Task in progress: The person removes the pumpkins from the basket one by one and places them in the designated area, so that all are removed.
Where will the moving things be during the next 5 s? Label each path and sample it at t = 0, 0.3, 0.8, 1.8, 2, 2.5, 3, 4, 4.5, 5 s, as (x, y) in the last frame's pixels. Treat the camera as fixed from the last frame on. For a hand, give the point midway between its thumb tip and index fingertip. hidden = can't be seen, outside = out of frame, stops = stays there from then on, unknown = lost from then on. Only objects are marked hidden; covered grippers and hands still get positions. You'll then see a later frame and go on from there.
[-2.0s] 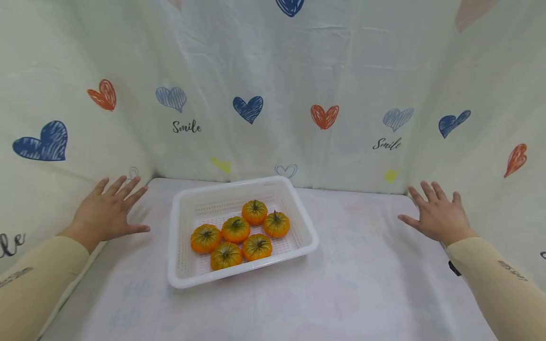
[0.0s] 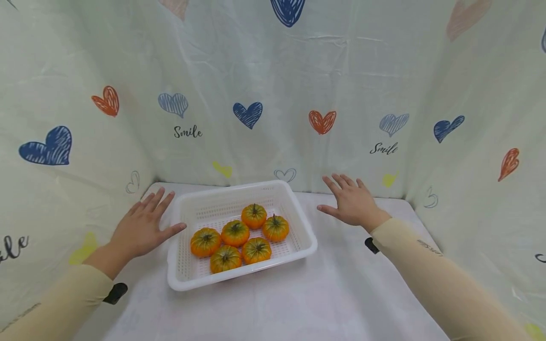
small orange pumpkin: (253, 216) (253, 216) (253, 216) (253, 216) (253, 216) (253, 216) (253, 217) (253, 215) (253, 208) (257, 204)
right hand: (320, 194) (306, 194) (279, 194) (247, 201) (246, 209) (245, 215) (246, 220) (247, 217) (247, 210) (252, 206)

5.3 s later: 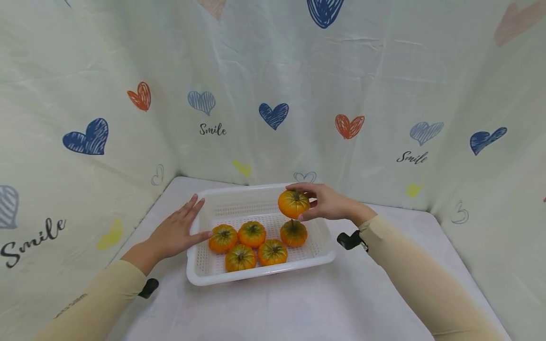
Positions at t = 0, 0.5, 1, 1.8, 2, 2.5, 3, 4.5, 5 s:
small orange pumpkin: (293, 204) (345, 206) (352, 218) (340, 215) stops
right hand: (290, 205) (341, 207) (348, 217) (338, 214) (338, 214) (338, 214) (339, 214) (282, 179) (255, 202)

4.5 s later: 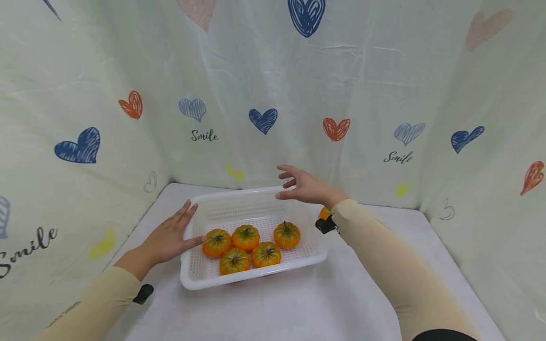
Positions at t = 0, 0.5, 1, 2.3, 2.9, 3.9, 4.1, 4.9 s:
small orange pumpkin: (246, 238) (246, 238) (246, 238) (245, 236) (246, 228) (267, 204) (276, 202) (328, 194)
right hand: (273, 182) (248, 205) (240, 222) (236, 239) (239, 230) (264, 204) (272, 201) (326, 192)

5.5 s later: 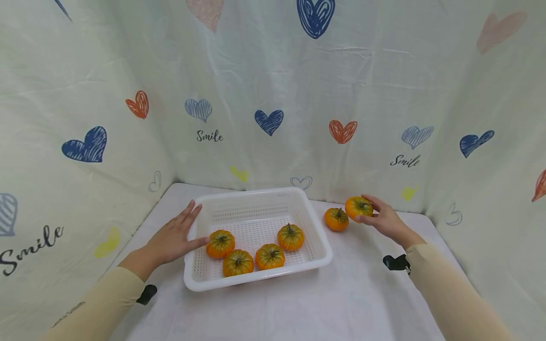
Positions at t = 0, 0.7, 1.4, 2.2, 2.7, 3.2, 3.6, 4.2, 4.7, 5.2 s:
small orange pumpkin: (358, 208) (361, 221) (356, 221) stops
right hand: (358, 207) (361, 220) (356, 220) (357, 221) (361, 223) (369, 200) (340, 182) (272, 185) (235, 208) (221, 227)

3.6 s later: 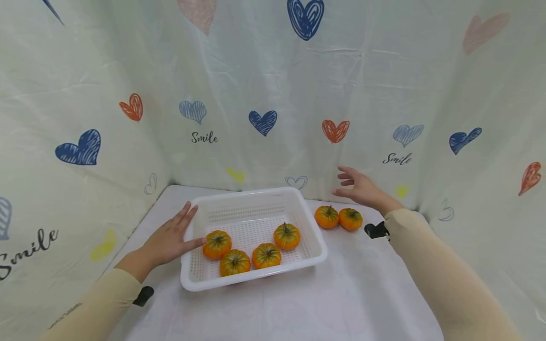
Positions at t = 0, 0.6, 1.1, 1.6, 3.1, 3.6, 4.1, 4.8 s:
small orange pumpkin: (217, 244) (217, 244) (217, 244) (217, 244) (218, 243) (219, 239) (223, 231) (245, 215)
right hand: (334, 180) (267, 185) (231, 209) (217, 228) (212, 242) (213, 239) (217, 231) (239, 215)

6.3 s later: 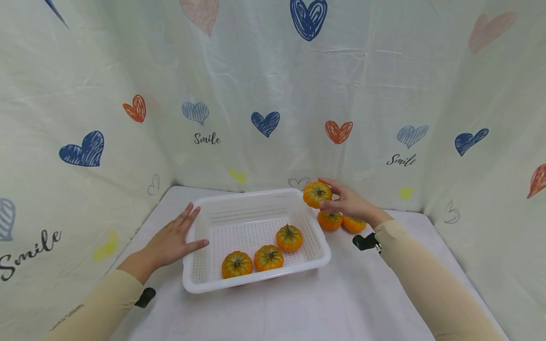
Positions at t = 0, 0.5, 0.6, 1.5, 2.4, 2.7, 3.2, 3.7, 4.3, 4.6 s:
small orange pumpkin: (317, 194) (332, 196) (335, 197) (368, 205) (381, 224) stops
right hand: (316, 193) (333, 194) (335, 195) (370, 202) (385, 222) (384, 225) (383, 226) (382, 225) (385, 228) (390, 229)

